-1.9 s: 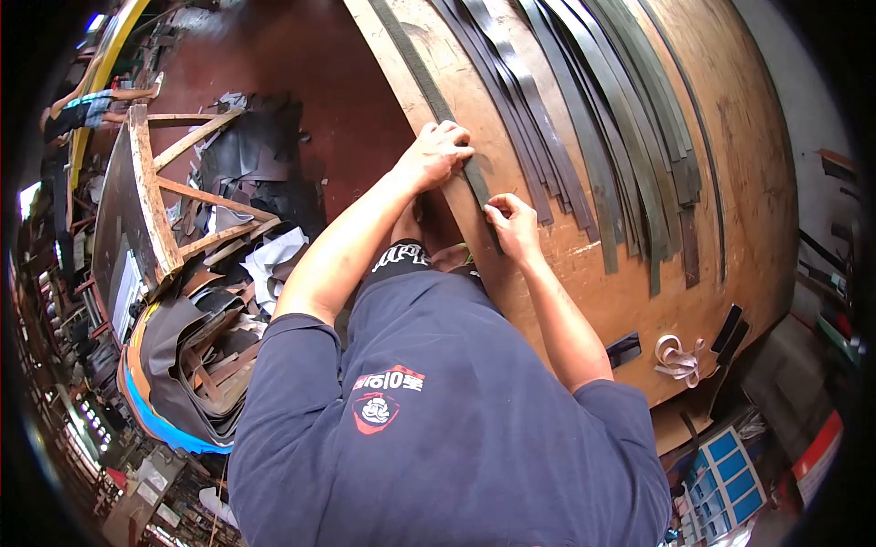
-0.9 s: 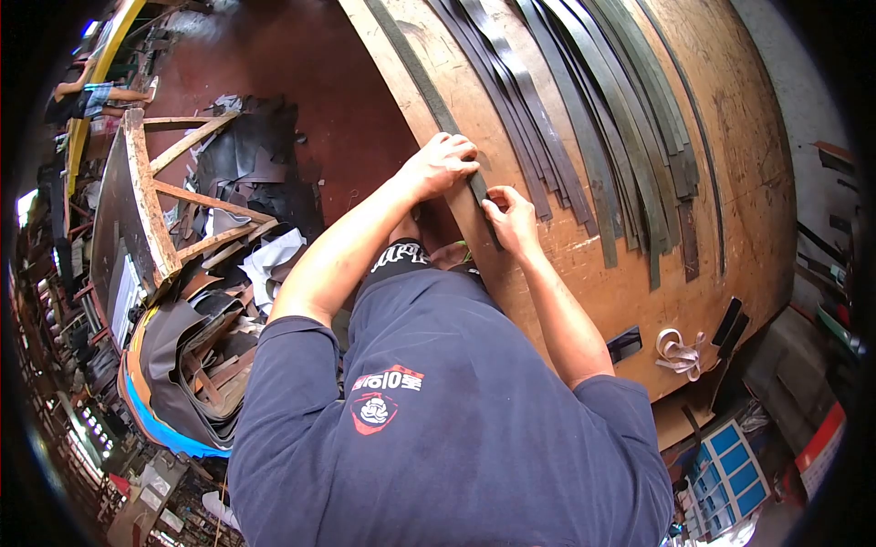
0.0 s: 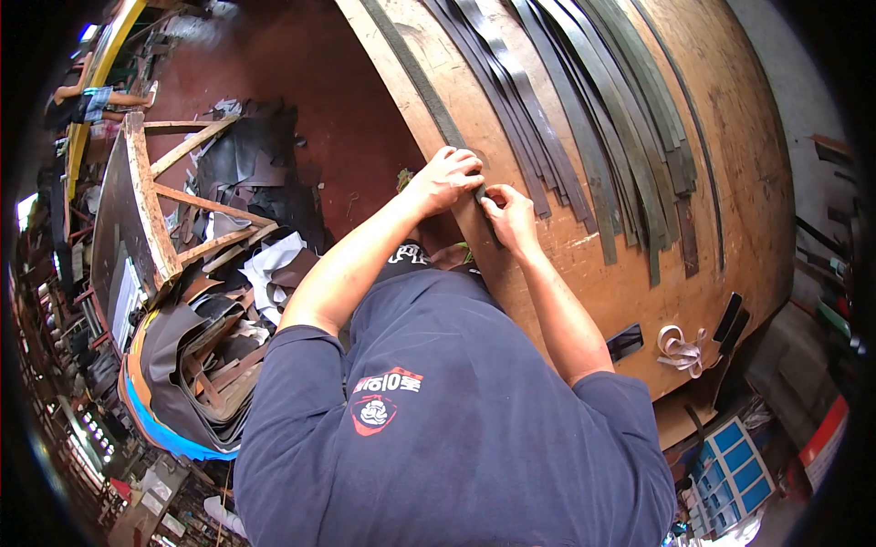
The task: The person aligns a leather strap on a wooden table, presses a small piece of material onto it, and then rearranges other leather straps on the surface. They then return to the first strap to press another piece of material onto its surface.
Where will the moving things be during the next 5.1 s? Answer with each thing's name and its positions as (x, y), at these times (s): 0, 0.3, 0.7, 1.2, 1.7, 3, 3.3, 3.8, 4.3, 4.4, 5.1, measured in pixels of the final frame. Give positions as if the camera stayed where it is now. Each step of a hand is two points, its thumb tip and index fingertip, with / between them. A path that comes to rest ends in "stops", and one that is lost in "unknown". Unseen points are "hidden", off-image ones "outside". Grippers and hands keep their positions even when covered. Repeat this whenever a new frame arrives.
left hand: (463, 189)/(481, 181) (463, 188)/(479, 181) (465, 191)/(482, 182) (472, 196)/(484, 188) (473, 195)/(485, 188) (422, 129)/(432, 93) (430, 154)/(454, 117) (442, 170)/(468, 128) (393, 67)/(404, 30) (371, 19)/outside outside
right hand: (484, 199)/(489, 192) (486, 201)/(492, 194) (503, 225)/(510, 216) (494, 237)/(497, 225) (491, 237)/(494, 212) (455, 227)/(495, 211) (425, 175)/(467, 153) (440, 217)/(486, 195) (447, 214)/(490, 199) (445, 215)/(490, 200) (438, 210)/(492, 208)

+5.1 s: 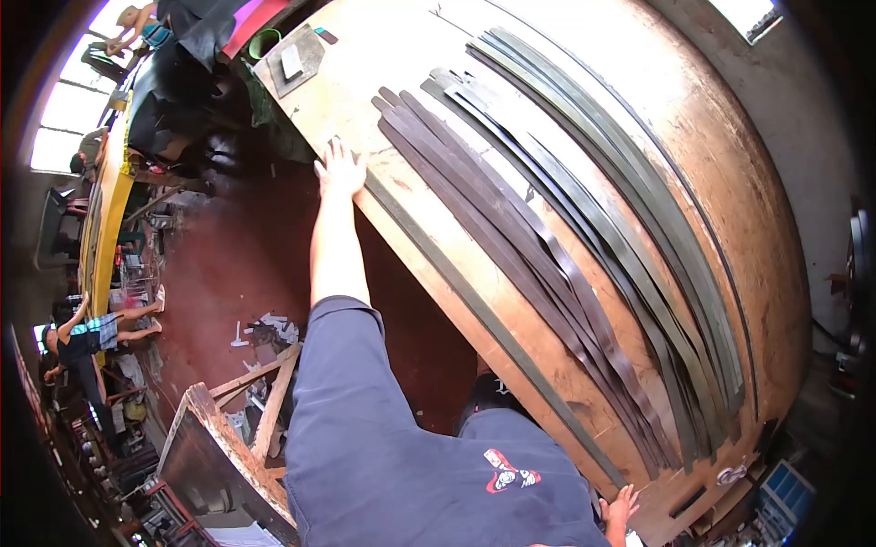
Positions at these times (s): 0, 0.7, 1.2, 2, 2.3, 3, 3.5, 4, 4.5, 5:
dark green leather strap: (465, 293) (465, 293) (465, 293) (513, 342) (530, 380) (522, 282) (562, 247) (649, 226) (635, 229) (658, 244)
left hand: (366, 154)/(341, 140) (532, 389)/(545, 353) (538, 421)/(554, 388) (566, 435)/(578, 434) (433, 320)/(453, 301) (384, 102)/(387, 55) (531, 72)/(515, 20) (564, 17)/outside (628, 173)/(624, 140) (620, 157)/(609, 125)
right hand: (599, 505)/(628, 489) (573, 457)/(604, 440) (592, 487)/(624, 476) (592, 533)/(596, 526) (606, 537)/(608, 532) (604, 496)/(615, 478) (625, 488)/(627, 481) (728, 446)/(729, 440) (739, 384)/(739, 378) (735, 384)/(747, 379)

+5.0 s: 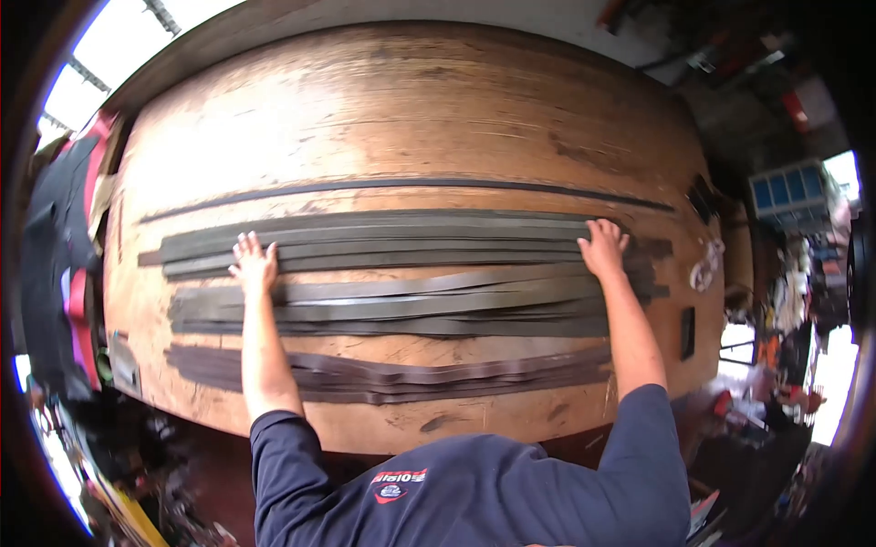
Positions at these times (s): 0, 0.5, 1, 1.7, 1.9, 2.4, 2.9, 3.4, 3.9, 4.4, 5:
olive green leather strap: hidden hidden hidden hidden hidden (466, 316) (377, 307) (333, 356) (378, 340) (470, 334) (473, 330)
left hand: (273, 244)/(250, 233) (273, 246)/(249, 232) (408, 390)/(385, 369) (392, 510)/(385, 515) (402, 499)/(399, 504) (370, 443)/(356, 439) (407, 421)/(402, 410) (437, 327)/(481, 331) (431, 308)/(439, 305) (433, 321)/(439, 310) (232, 321)/(235, 309)
right hand: (582, 243)/(591, 223) (616, 403)/(632, 396) (600, 385)/(613, 375) (571, 311)/(585, 284) (579, 312)/(595, 285) (571, 357)/(578, 338) (565, 309)/(567, 304) (560, 382)/(564, 361) (616, 348)/(608, 327) (701, 315)/(700, 302) (664, 324)/(663, 307)

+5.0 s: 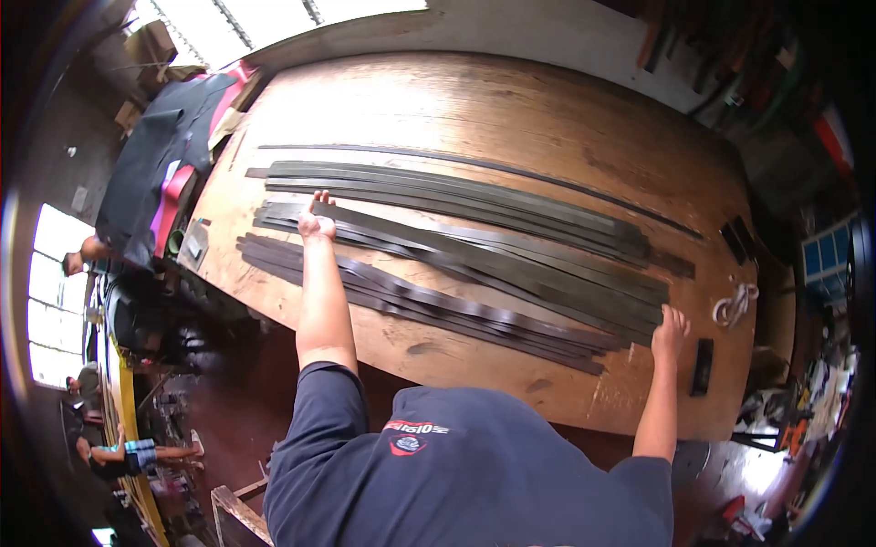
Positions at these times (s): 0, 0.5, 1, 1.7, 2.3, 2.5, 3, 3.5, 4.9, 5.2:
olive green leather strap: (472, 256) (362, 314) (352, 322) (326, 314) (326, 314) (326, 314) (320, 311) (326, 312) (496, 376) (522, 398)
black-green leather strap: (458, 257) (406, 241) (414, 247) (388, 237) (373, 242) (356, 240) (356, 240) (356, 240) hidden hidden
left hand: (308, 199)/(314, 192) (212, 246)/(205, 245) (224, 288)/(221, 285) (273, 256)/(276, 249) (283, 213)/(279, 203) (285, 239)/(271, 227) (249, 292)/(244, 302) (249, 295)/(242, 303) (374, 369)/(370, 359) (310, 360)/(306, 346)
right hand: (665, 325)/(666, 307) (629, 391)/(631, 374) (616, 418)/(627, 409) (533, 298)/(537, 279) (533, 292)/(538, 278) (520, 292)/(525, 280) (432, 352)/(432, 336) (445, 364)/(446, 356) (764, 403)/(763, 404) (737, 416)/(736, 423)

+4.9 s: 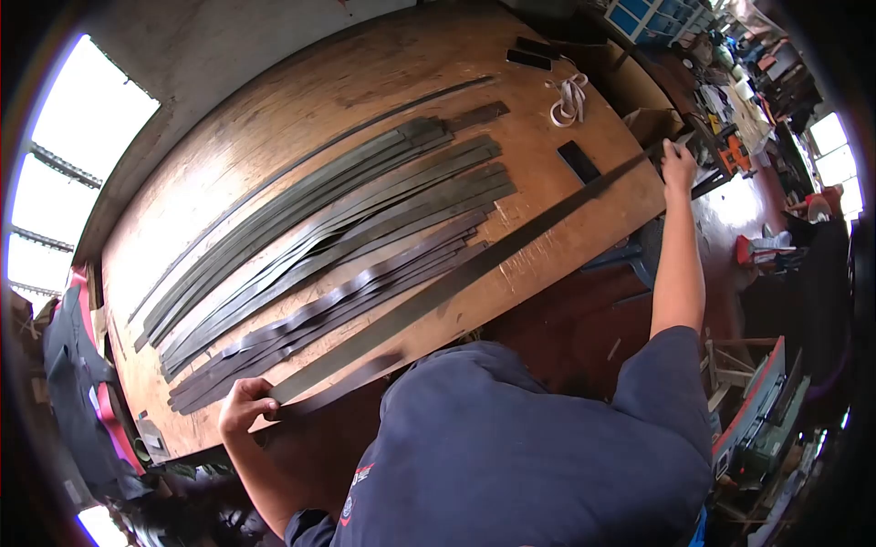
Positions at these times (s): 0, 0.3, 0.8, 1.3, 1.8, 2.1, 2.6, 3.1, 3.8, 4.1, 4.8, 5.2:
olive green leather strap: (383, 328) (435, 326) (399, 350) (384, 361) (382, 366) (371, 366) stops
dark brown leather strap: hidden hidden hidden hidden hidden (296, 324) (296, 324) (309, 317) (303, 317) (261, 335) (250, 323) (251, 339)
left hand: (276, 404)/(274, 399) (255, 439)/(246, 431) (231, 440)/(217, 439) (232, 430)/(219, 427) (235, 426)/(218, 431) (235, 426)/(214, 430) (224, 424)/(210, 432) (311, 346)/(287, 328) (354, 303)/(315, 280) (297, 290)/(300, 286) (172, 395)/(168, 384) (156, 394)/(153, 387)
right hand: (663, 141)/(664, 144) (654, 175)/(660, 181) (598, 206)/(604, 204) (486, 284)/(506, 267) (477, 280)/(497, 261) (483, 278)/(499, 261) (398, 275)/(389, 258) (406, 272)/(404, 261) (413, 245)/(416, 244) (300, 287)/(306, 291) (368, 224)/(364, 230) (435, 240)/(441, 246)

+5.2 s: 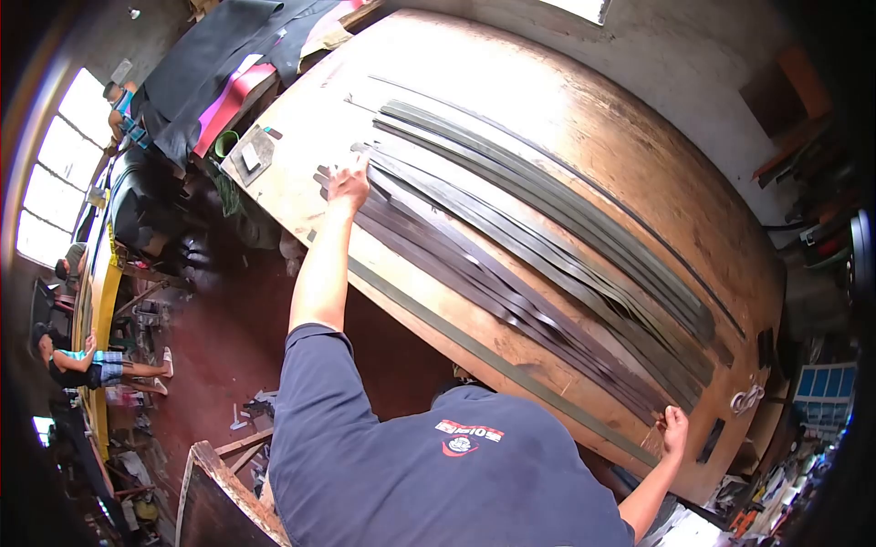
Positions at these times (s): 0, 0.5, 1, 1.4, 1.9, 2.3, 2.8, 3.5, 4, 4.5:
dark brown leather strap: (500, 273) (472, 246) (463, 327) (473, 333) (493, 341) stops
left hand: (361, 169)/(364, 160) (313, 123)/(314, 113) (323, 215)/(322, 202) (370, 221)/(356, 197) (415, 241)/(388, 218) (459, 311)/(436, 288) (477, 359)/(452, 334) (472, 364)/(444, 339) (389, 303)/(361, 296) (311, 246)/(316, 257)
right hand: (669, 406)/(665, 410) (677, 419)/(673, 423) (665, 454)/(666, 455) (664, 425)/(677, 425) (627, 396)/(647, 386) (604, 415)/(622, 401) (621, 454)/(632, 447) (625, 459)/(634, 451) (525, 373)/(526, 359) (347, 246)/(341, 228)

